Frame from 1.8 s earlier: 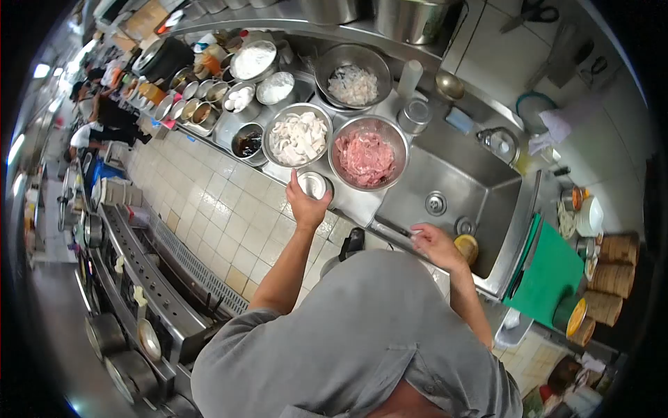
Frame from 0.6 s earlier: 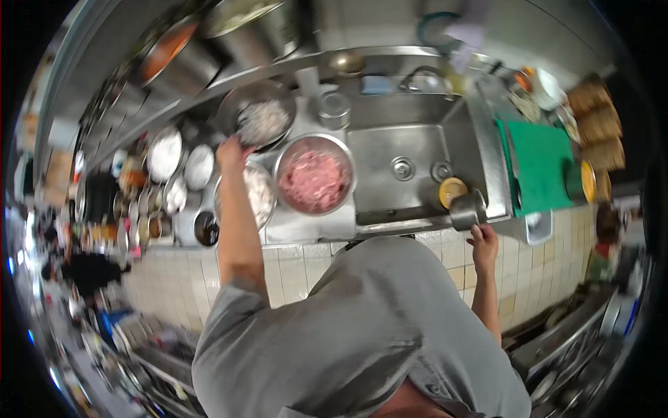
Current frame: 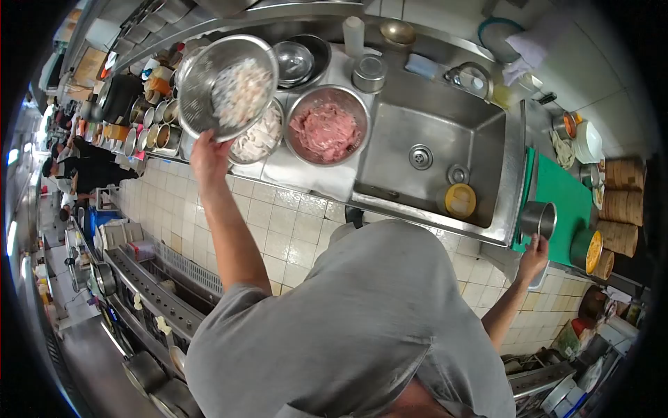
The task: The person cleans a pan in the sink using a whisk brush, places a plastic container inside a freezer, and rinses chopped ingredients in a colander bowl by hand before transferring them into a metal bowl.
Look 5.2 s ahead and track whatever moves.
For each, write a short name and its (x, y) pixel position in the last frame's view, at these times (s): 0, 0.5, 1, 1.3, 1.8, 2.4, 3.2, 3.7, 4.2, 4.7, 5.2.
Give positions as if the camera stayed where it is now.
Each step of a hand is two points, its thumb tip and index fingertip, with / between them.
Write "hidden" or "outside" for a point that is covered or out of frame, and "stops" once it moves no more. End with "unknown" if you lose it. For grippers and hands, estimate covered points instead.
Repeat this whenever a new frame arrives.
steel colander bowl: (228, 88) (389, 205) (477, 229) (474, 229) (464, 232) (472, 222) (495, 226) (504, 216) (543, 198) (489, 202) (467, 203)
small steel cup bowl: (539, 219) (555, 215) (556, 219) (556, 219) (556, 219) (562, 239) (557, 234) (551, 226) stops
black-handled chef's knife: (530, 190) (530, 190) (530, 190) (530, 190) (539, 180) (541, 170) stops
chopped raw shrimp: (240, 92) (401, 207) (480, 232) (476, 232) (464, 237) (473, 227) (494, 233) (501, 221) (511, 188) (470, 202) (455, 208)
left hand: (211, 127)/(215, 121) (363, 248)/(362, 234) (448, 261)/(448, 246) (444, 261)/(444, 249) (434, 257)/(434, 247) (442, 250)/(443, 237) (466, 253)/(465, 236) (471, 243)/(470, 236) (520, 214)/(521, 201) (465, 219)/(465, 211) (448, 224)/(447, 215)
right hand: (535, 231)/(535, 232) (553, 228)/(556, 225) (557, 237)/(561, 233) (538, 248)/(545, 238) (535, 224)/(541, 214) (565, 253)/(561, 252) (558, 256)/(563, 246) (555, 252)/(556, 245) (506, 189)/(506, 164) (479, 212)/(473, 186) (462, 202)/(451, 186)

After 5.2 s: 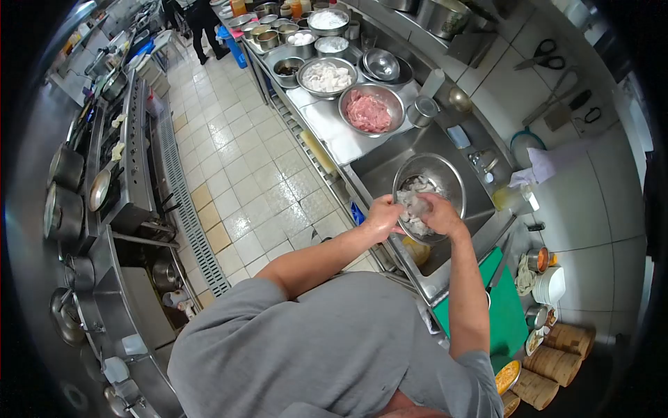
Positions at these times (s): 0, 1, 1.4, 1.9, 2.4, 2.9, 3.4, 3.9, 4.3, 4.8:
steel colander bowl: (429, 195) (436, 196) (439, 209) (443, 200) (459, 211) (463, 199) (458, 201) (446, 196) (441, 203) (442, 212)
chopped raw shrimp: (416, 206) (420, 200) (423, 217) (429, 208) (438, 211) (449, 209) (433, 208) (435, 211) (425, 205) (427, 213)
left hand: (405, 205)/(408, 201) (404, 202)/(406, 194) (408, 218)/(413, 194) (414, 213)/(421, 184) (432, 222)/(438, 191) (438, 208)/(443, 185) (431, 213)/(433, 177) (425, 206)/(418, 175) (421, 215)/(411, 186) (420, 222)/(415, 197)
right hand: (424, 206)/(424, 189) (416, 193)/(422, 185) (418, 189)/(428, 182) (424, 215)/(435, 200) (436, 218)/(443, 206) (448, 194)/(455, 181) (438, 195)/(442, 190) (439, 187)/(442, 184) (420, 219)/(436, 197) (432, 229)/(442, 204)

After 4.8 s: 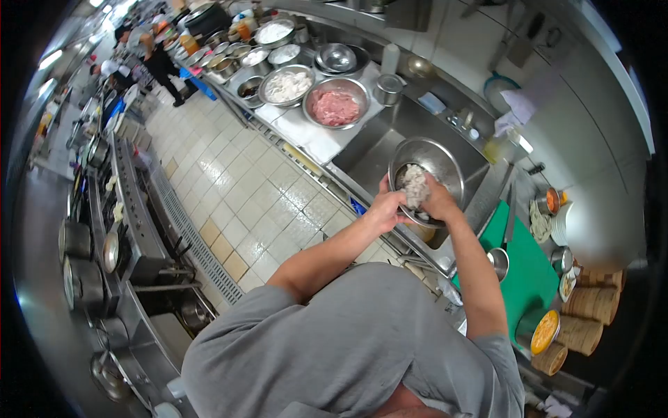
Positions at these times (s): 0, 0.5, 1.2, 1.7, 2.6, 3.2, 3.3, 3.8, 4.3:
steel colander bowl: (426, 181) (443, 192) (436, 180) (461, 205) (469, 218) (473, 224) (466, 218) (442, 204) (440, 212)
chopped raw shrimp: (414, 186) (427, 185) (433, 185) (457, 208) (462, 220) (451, 221) (454, 217) (419, 216) (419, 234)
left hand: (405, 197)/(396, 174) (414, 208)/(425, 192) (408, 197)/(413, 175) (437, 216)/(445, 199) (446, 226)/(454, 211) (445, 232)/(450, 207) (438, 227)/(442, 202) (421, 215)/(415, 188) (427, 201)/(417, 202)
right hand: (424, 201)/(428, 173) (416, 196)/(422, 179) (445, 165)/(444, 158) (477, 189)/(476, 183) (501, 267)/(500, 262) (469, 201)/(475, 199) (442, 209)/(446, 201) (419, 222)/(425, 208) (419, 223)/(414, 216)

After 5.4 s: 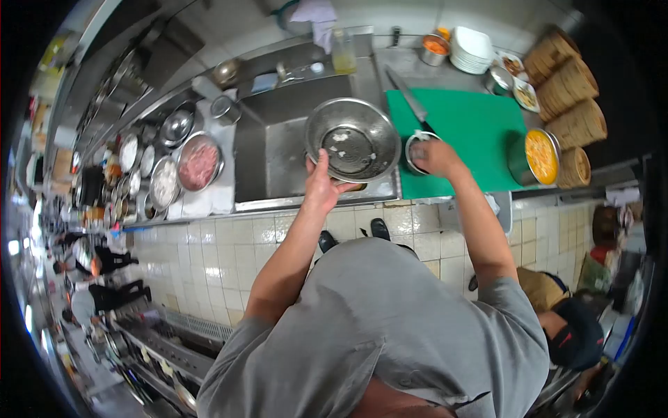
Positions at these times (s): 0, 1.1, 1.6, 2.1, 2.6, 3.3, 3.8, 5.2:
steel colander bowl: (352, 140) (328, 161) (323, 158) (295, 159) (274, 153) (283, 130) (313, 120) (318, 143)
left hand: (322, 148)/(322, 144) (294, 172)/(306, 172) (294, 173)/(309, 172) (268, 175)/(276, 176) (248, 162)/(248, 166) (257, 140)/(258, 143) (284, 128)/(290, 125) (280, 128)/(285, 126)
right hand: (418, 152)/(418, 142) (333, 178)/(346, 178) (424, 125)/(425, 123) (424, 142)/(419, 135) (303, 77)/(304, 83) (298, 84)/(293, 87) (303, 85)/(301, 86) (478, 322)/(477, 322)

